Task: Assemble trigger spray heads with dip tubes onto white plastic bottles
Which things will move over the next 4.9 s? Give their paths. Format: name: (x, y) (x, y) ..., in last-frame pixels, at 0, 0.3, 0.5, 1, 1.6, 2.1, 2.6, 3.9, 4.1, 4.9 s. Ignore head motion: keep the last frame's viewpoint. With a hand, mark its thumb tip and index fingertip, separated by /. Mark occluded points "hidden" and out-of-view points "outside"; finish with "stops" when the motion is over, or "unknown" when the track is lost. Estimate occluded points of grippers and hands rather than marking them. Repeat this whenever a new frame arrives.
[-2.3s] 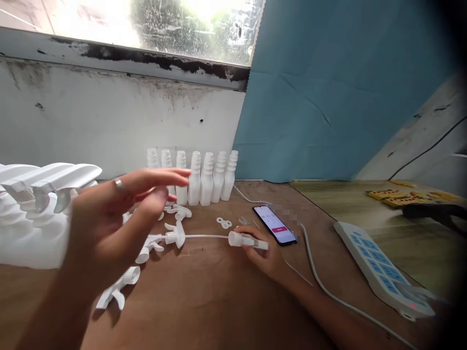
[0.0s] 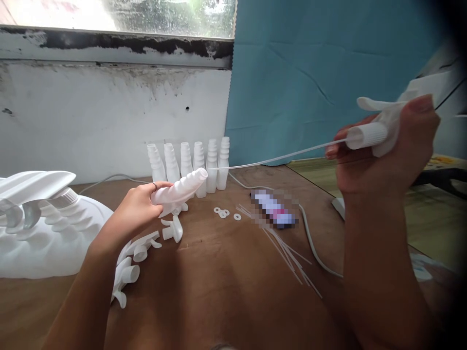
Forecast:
white trigger spray head with dip tube: (390, 119) (365, 122) (373, 121) (338, 128) (229, 166) (209, 173) (199, 177) (189, 181) stops
white plastic bottle: (174, 193) (176, 194) (175, 196) (182, 199) (211, 235) (211, 235) (207, 241) (208, 260) stops
left hand: (157, 210)/(174, 189) (155, 210)/(174, 189) (156, 210)/(174, 191) (161, 213)/(180, 193) (196, 246)/(205, 225) unknown
right hand: (435, 93)/(369, 126) (390, 105)/(346, 131) (400, 103)/(353, 132) (342, 118)/(318, 141) (227, 185)/(223, 176) (213, 185)/(209, 190) (202, 193)/(197, 196) (198, 196)/(189, 191) (197, 198)/(194, 196) (198, 194)/(189, 201)

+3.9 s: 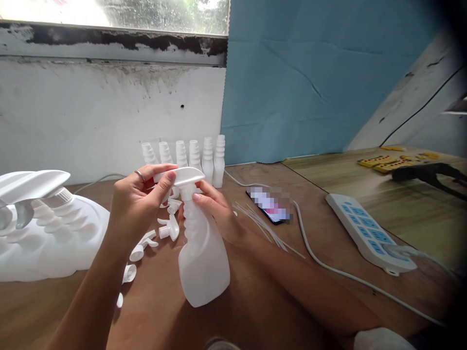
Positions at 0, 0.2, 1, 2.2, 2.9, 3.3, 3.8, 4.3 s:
white trigger spray head with dip tube: (182, 179) (184, 180) (183, 178) (187, 183) (189, 183) (189, 183) (189, 183) (193, 185)
white plastic bottle: (203, 257) (203, 257) (203, 259) (208, 263) (208, 262) (210, 263) (205, 263) (221, 271)
left hand: (176, 173)/(177, 169) (178, 176)/(180, 172) (176, 174)/(178, 171) (184, 181)/(182, 176) (184, 182)/(184, 176) (184, 181)/(183, 177) (183, 181)/(183, 174) (188, 182)/(185, 176)
right hand: (192, 194)/(184, 189) (191, 196)/(188, 194) (192, 192)/(183, 199) (183, 199)/(191, 189) (189, 193)/(189, 187) (189, 196)/(187, 193) (186, 198)/(183, 203) (191, 205)/(185, 213)

